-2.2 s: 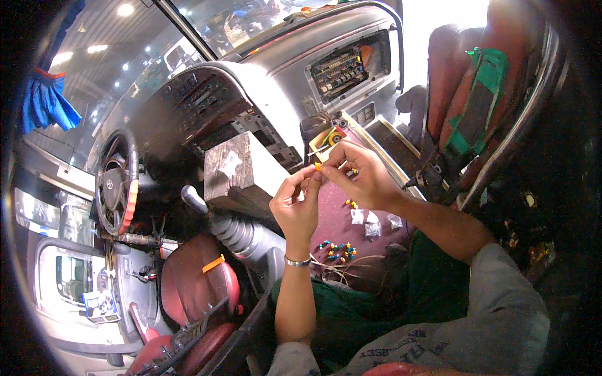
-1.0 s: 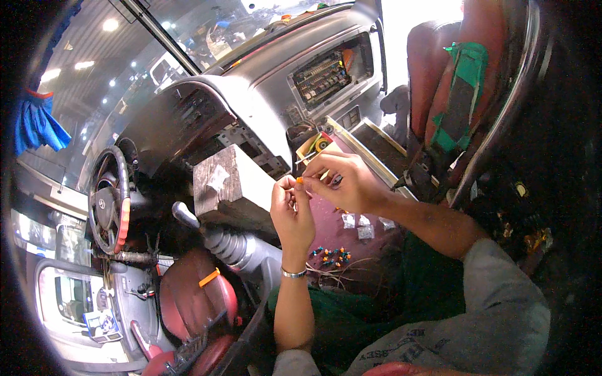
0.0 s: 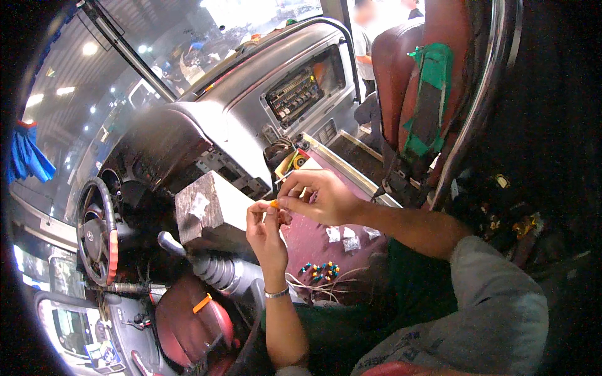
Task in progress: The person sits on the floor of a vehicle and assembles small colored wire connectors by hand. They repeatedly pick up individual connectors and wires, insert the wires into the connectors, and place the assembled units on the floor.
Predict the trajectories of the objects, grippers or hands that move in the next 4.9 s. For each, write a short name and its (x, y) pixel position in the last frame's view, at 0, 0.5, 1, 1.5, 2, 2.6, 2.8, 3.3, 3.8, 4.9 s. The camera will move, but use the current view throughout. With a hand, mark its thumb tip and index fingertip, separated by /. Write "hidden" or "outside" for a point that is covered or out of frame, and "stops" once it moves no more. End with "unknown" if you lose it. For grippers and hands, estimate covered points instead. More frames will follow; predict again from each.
small orange connector: (275, 204) (273, 200) (274, 201) (272, 203) (275, 201) (274, 199) (269, 201) (256, 201) (222, 206) (231, 203)
left hand: (270, 207)/(271, 204) (274, 204)/(265, 202) (272, 205)/(260, 205) (272, 205)/(256, 205) (272, 207)/(255, 201) (270, 205)/(256, 199) (263, 206)/(250, 199) (251, 205)/(243, 200) (220, 212)/(212, 207) (232, 208)/(218, 205)
right hand: (285, 204)/(286, 198) (285, 204)/(286, 198) (284, 206)/(285, 199) (285, 206)/(286, 200) (289, 201)/(287, 197) (288, 193)/(288, 192) (289, 189)/(289, 187) (291, 182)/(289, 179) (304, 251)/(301, 251) (320, 262)/(318, 259)

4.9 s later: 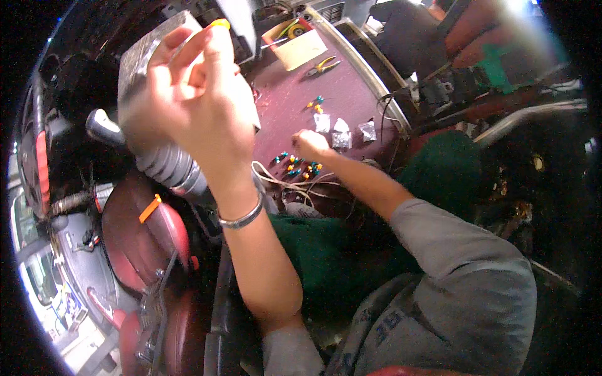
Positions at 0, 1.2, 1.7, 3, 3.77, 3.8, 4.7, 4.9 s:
small orange connector: (219, 24) (196, 41) (180, 69) (186, 31) hidden hidden hidden hidden
left hand: (220, 31)/(191, 30) (199, 47)/(206, 33) (169, 72)/(182, 62) (195, 39)/(185, 37) (198, 33)/(191, 34) stops
right hand: (299, 152)/(296, 147) (330, 147)/(328, 143) (329, 152)/(327, 148) (314, 155)/(311, 152) (340, 128)/(342, 121) stops

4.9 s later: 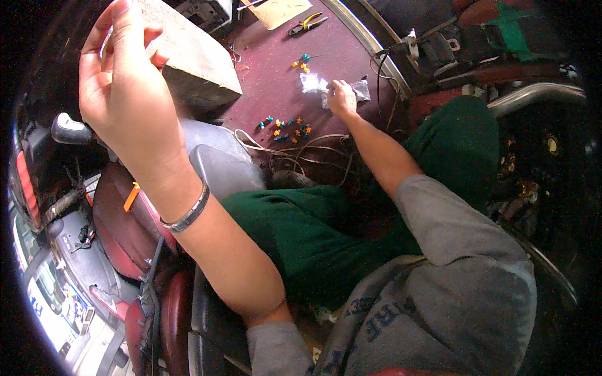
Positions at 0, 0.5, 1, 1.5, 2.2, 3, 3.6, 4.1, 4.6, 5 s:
small orange connector: hidden hidden hidden hidden (197, 33) (190, 34) (210, 32) (184, 38) (206, 32) (186, 34)
small clear plastic parts bag: (324, 86) (322, 89) (320, 94) (268, 47) outside outside outside outside outside outside
left hand: (122, 11)/(123, 13) (126, 10)/(125, 13) (120, 14)/(120, 15) (175, 20)/(186, 36) outside/(214, 21) outside/(212, 21) outside/(227, 26) outside/(203, 25) outside/(226, 18) outside/(203, 17)
right hand: (326, 90)/(329, 85) (323, 95)/(326, 90) (323, 93)/(325, 88) (270, 46)/(275, 44) outside outside outside outside outside outside

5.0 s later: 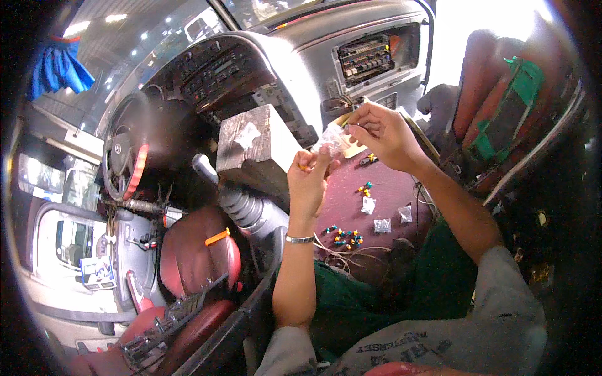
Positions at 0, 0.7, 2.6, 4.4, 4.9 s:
small clear plastic parts bag: (332, 139) (338, 153) hidden hidden hidden
left hand: (323, 149)/(314, 161) (339, 154)/(323, 168) unknown
right hand: (351, 135)/(349, 130) (345, 156)/(348, 159) unknown

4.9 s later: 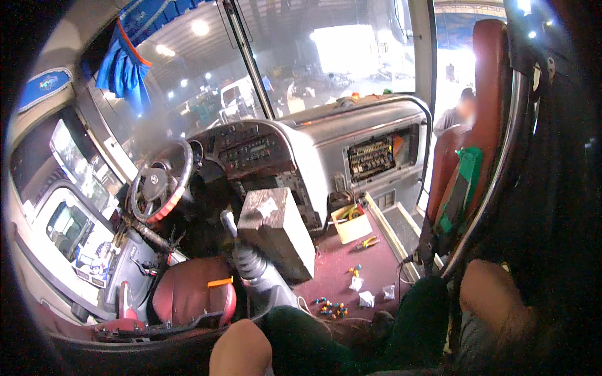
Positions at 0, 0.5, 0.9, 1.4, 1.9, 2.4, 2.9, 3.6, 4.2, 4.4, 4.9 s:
small orange connector: hidden hidden (310, 220) (315, 236) (320, 250) (321, 246) (323, 241) (332, 240) (339, 238) stops
left hand: (169, 316)/(195, 309) (174, 319)/(203, 313) (302, 210)/(308, 218) (315, 240)/(317, 245) (333, 240)/(326, 247) (306, 241)/(314, 245) (318, 234)/(327, 230) (330, 241)/(330, 235) (335, 240)/(334, 233) (335, 240)/(334, 233) (340, 242)/(338, 235)

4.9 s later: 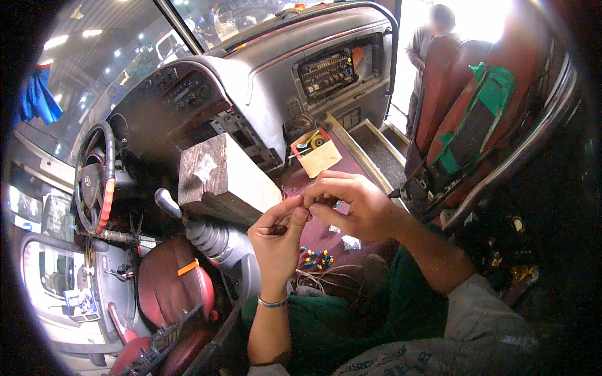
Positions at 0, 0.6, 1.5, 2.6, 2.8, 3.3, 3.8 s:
left hand: (303, 208)/(299, 196) (299, 208)/(302, 200) (303, 206)/(307, 201) (302, 208)/(293, 189) (302, 209)/(290, 185) (296, 209)/(286, 195) (298, 209)/(289, 197)

